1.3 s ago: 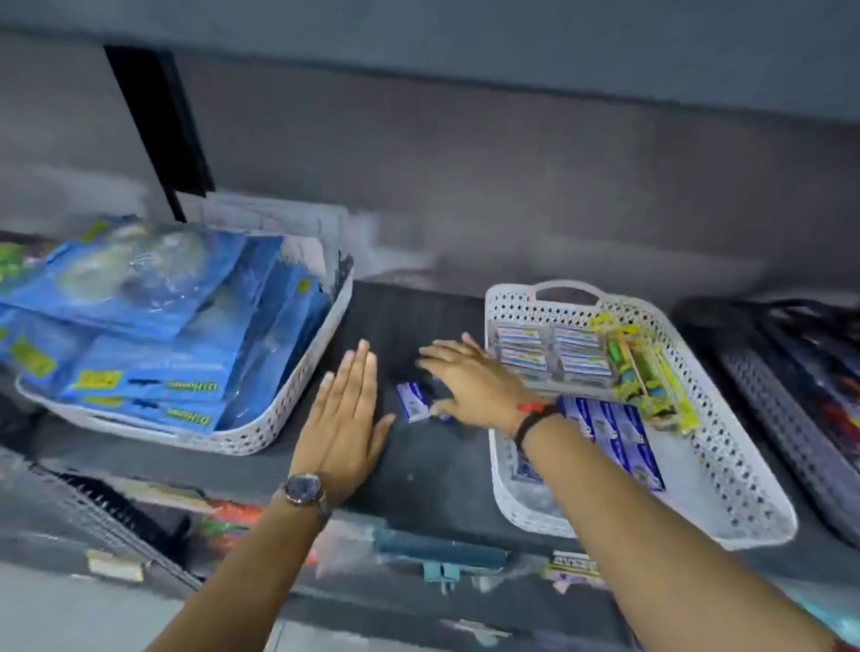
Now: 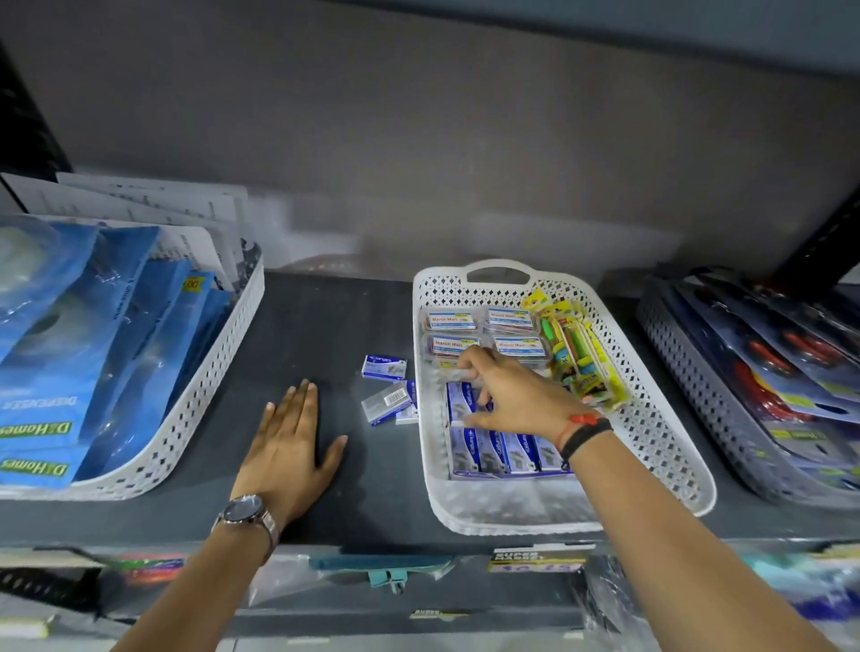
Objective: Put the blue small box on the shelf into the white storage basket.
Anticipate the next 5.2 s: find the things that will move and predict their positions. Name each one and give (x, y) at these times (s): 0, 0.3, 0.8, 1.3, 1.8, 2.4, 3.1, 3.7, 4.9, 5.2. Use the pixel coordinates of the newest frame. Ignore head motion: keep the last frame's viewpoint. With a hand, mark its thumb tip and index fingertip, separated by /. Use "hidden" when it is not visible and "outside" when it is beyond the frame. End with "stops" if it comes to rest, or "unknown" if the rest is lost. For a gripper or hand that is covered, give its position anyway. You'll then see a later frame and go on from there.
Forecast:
small blue box: (387, 402) (381, 405) (424, 345) (499, 386) (488, 402) stops
small blue box: (384, 367) (384, 367) (384, 367) (384, 367) (384, 367) (373, 368) (453, 326) (466, 447) stops
small blue box: (407, 409) (407, 409) (407, 409) (407, 409) (407, 409) (407, 409) (407, 409) (407, 409) (462, 340) (504, 430)
right hand: (465, 415)/(459, 370) (386, 408)/(371, 377) (419, 341)/(400, 319) (496, 378)/(486, 366) (485, 399)/(491, 380) (380, 368)/(379, 350) (454, 322)/(441, 297) (472, 443)/(473, 423) (452, 371)/(431, 314) (496, 455)/(474, 375)

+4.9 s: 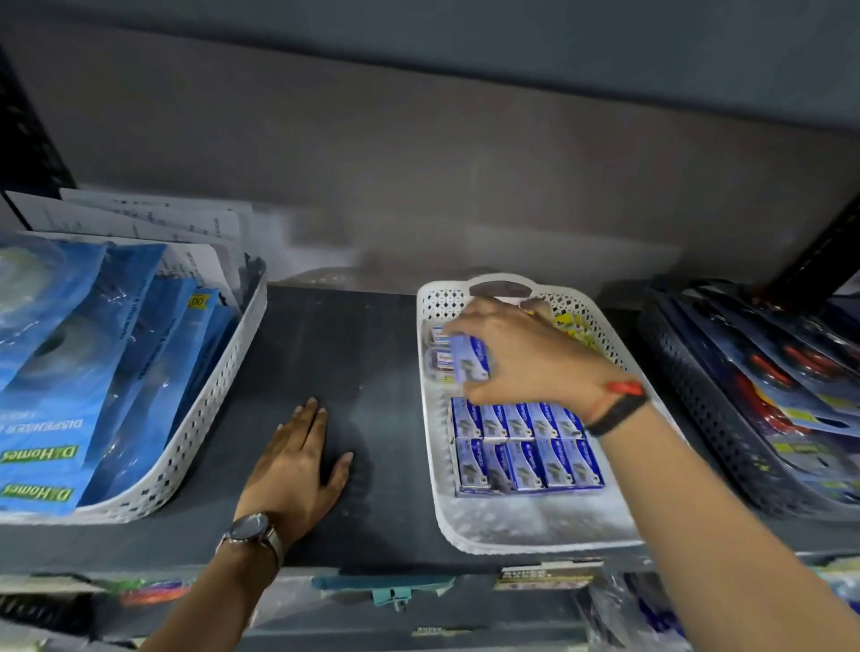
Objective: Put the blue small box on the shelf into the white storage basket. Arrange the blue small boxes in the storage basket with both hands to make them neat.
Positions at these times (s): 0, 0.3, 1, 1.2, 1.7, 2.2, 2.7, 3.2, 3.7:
small blue box: (469, 358) (511, 446) (501, 461) stops
left hand: (349, 446)/(322, 396) (347, 449)/(322, 400) (402, 417)/(397, 383) (514, 465)/(509, 413) (508, 476)/(504, 426) (508, 479)/(504, 438) (492, 495)/(496, 369) (487, 497)/(489, 364) (486, 494)/(497, 357)
right hand: (460, 389)/(438, 331) (503, 472)/(480, 391) (545, 469)/(538, 432) (527, 472)/(520, 436) (523, 477)/(516, 435) (532, 469)/(526, 401) (534, 505)/(506, 374) (560, 508)/(539, 366) (567, 504)/(538, 368)

